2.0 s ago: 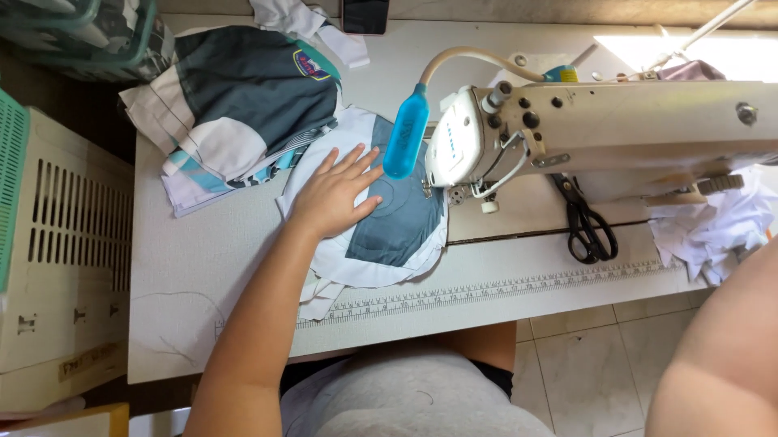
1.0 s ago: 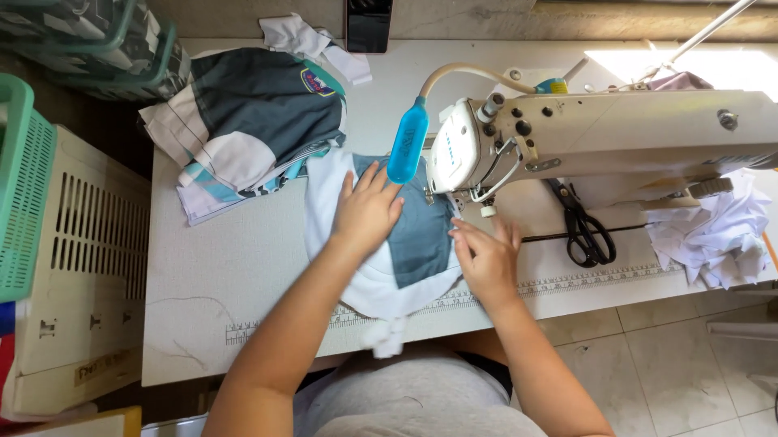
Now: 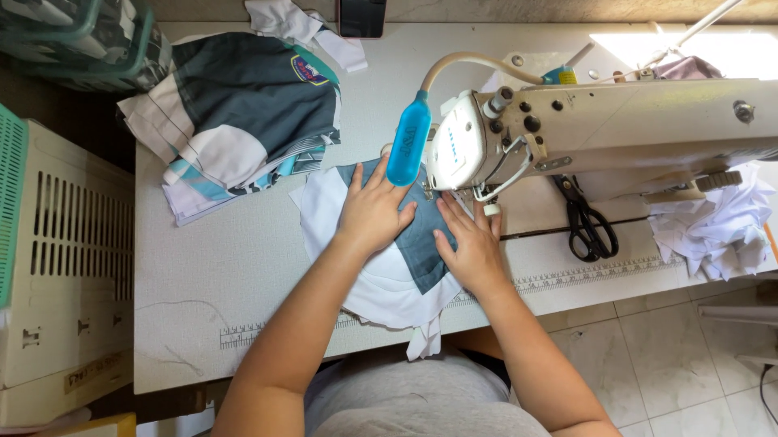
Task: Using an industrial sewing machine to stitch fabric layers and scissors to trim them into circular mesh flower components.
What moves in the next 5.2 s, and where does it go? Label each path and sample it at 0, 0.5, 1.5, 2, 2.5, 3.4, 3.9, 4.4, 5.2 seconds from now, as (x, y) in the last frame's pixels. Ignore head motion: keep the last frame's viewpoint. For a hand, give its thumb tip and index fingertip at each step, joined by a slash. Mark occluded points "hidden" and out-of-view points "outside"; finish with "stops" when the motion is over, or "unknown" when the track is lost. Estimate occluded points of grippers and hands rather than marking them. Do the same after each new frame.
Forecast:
round grey and white stitched fabric piece: (383, 243) (385, 246) (384, 242) (384, 241) (383, 237) (384, 238) (384, 237) (383, 233) (384, 207)
left hand: (416, 202)/(416, 170) (415, 208)/(420, 174) (404, 204)/(408, 173) (403, 201)/(401, 176) (409, 200)/(402, 173) (409, 200)/(402, 174) (408, 202)/(404, 171) (406, 198)/(401, 164) (412, 219)/(383, 203)
right hand: (438, 233)/(439, 200) (438, 241)/(443, 207) (436, 270)/(445, 234) (432, 276)/(451, 236) (432, 276)/(451, 234) (432, 276)/(451, 234) (434, 274)/(452, 232) (436, 272)/(452, 229) (441, 247)/(454, 212)

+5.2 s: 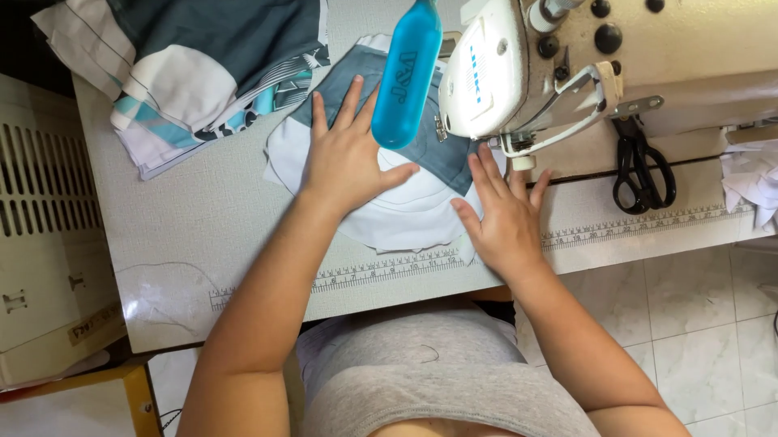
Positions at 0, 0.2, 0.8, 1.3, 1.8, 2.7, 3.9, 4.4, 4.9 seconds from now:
round grey and white stitched fabric piece: (383, 152) (383, 148) (397, 139) (403, 152) (409, 141) (401, 131) (396, 149) (405, 161) (412, 168)
left hand: (416, 168)/(382, 145) (420, 176)/(371, 153) (409, 175)/(404, 129) (411, 190)/(395, 143) (426, 196)/(413, 139) (420, 194)/(403, 114) (438, 262)/(424, 196) (463, 296)/(455, 237) (416, 219)/(405, 181)
right hand: (452, 201)/(470, 156) (452, 190)/(476, 144) (468, 187)/(469, 149) (472, 186)/(469, 156) (448, 210)/(448, 175) (448, 212)/(452, 173) (473, 179)/(466, 156) (481, 155)/(473, 139) (549, 239)/(563, 205)

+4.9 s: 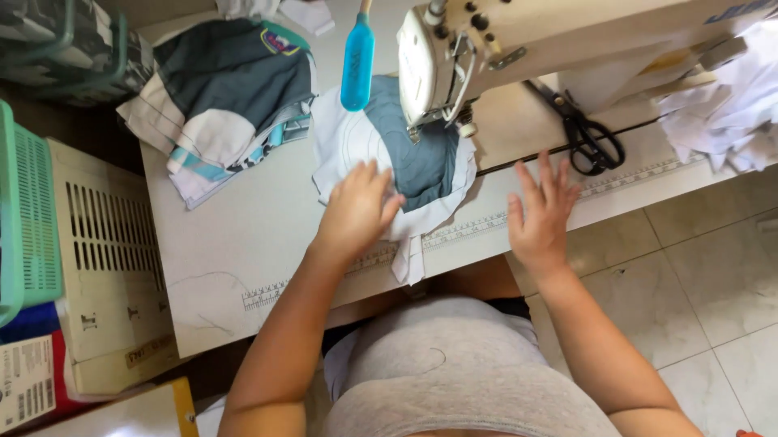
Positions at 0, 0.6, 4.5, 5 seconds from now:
left hand: (402, 199)/(389, 173) (432, 166)/(388, 113) (428, 169)/(385, 115) (427, 168)/(381, 112)
right hand: (516, 196)/(517, 165) (719, 78)/(749, 34) unknown

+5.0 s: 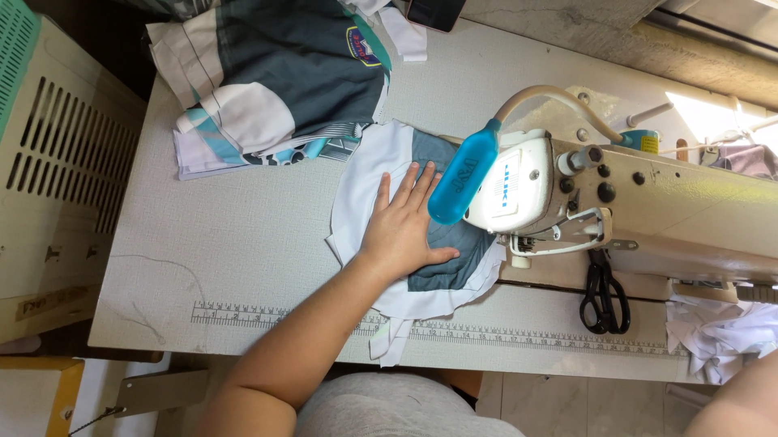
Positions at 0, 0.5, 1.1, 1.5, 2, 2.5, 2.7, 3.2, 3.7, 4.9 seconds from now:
round grey and white stitched fabric piece: (416, 226) (416, 223) (412, 221) (403, 227) (414, 229) (415, 231) (416, 229) (415, 235) (400, 234) (326, 245)
black tailor's scissors: (602, 288) (602, 288) (602, 288) (602, 288) (602, 288) (602, 288) (602, 288) (602, 288) (602, 288) (556, 357)
left hand: (456, 255)/(438, 177) (454, 255)/(437, 177) (451, 253)/(436, 178) (453, 248)/(440, 180) (455, 249)/(449, 175) (460, 249)/(459, 182) (461, 247)/(456, 182) (459, 250)/(453, 182) (449, 251)/(443, 183) (376, 228)/(373, 232)

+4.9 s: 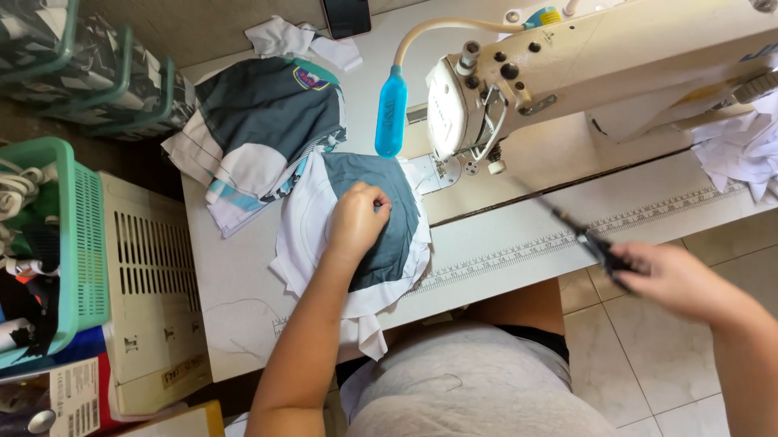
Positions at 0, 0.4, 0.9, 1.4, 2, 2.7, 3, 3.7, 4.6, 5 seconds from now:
round grey and white stitched fabric piece: (353, 237) (356, 235) (356, 234) (358, 235) (338, 231) (334, 227) (335, 225) (328, 255) (333, 256) (339, 259)
black tailor's scissors: (592, 240) (481, 264) (451, 241) (544, 268) (486, 281) (426, 264) (423, 262) (583, 212) (571, 160) (571, 160)
left hand: (386, 206)/(385, 210) (383, 203)/(384, 200) (386, 203)/(387, 199) (405, 183)/(391, 149) (333, 217)/(344, 213) (312, 225)/(331, 214) (312, 224)/(334, 214) (391, 300)/(381, 243) (372, 251)/(326, 209) (383, 271)/(371, 222)
right hand: (616, 277)/(601, 264) (513, 319)/(516, 281) (481, 282)/(483, 255) (570, 316)/(558, 312) (502, 325)/(500, 320) (443, 315)/(451, 290) (441, 311)/(446, 290) (587, 256)/(603, 244) (499, 213)/(495, 197) (397, 327)/(389, 271)

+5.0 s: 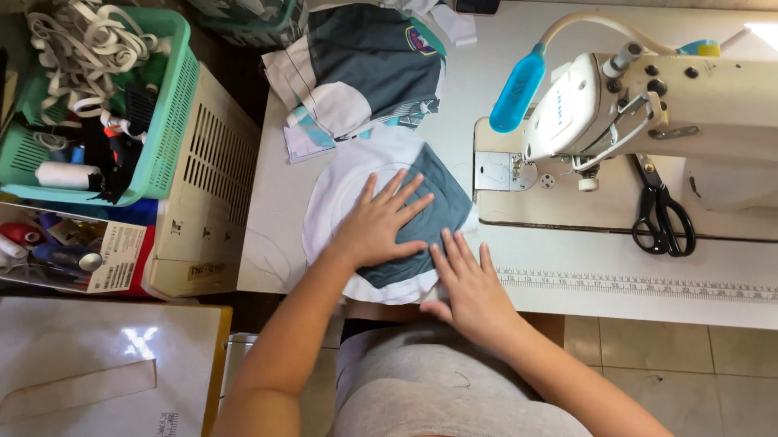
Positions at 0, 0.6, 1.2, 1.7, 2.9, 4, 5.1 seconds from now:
round grey and white stitched fabric piece: (389, 218) (402, 230) (410, 232) (405, 230) (401, 228) (402, 214) (389, 199)
left hand: (426, 245)/(431, 195) (333, 264)/(317, 258) (346, 219)/(332, 211) (365, 191)/(362, 172) (341, 235)/(326, 204) (431, 283)/(447, 257) (421, 225)/(418, 194)
right hand: (421, 302)/(431, 247) (452, 264)/(451, 248) (464, 216)/(481, 193) (458, 228)/(463, 224) (381, 200)/(373, 170) (518, 262)/(512, 258) (518, 281)/(514, 276)

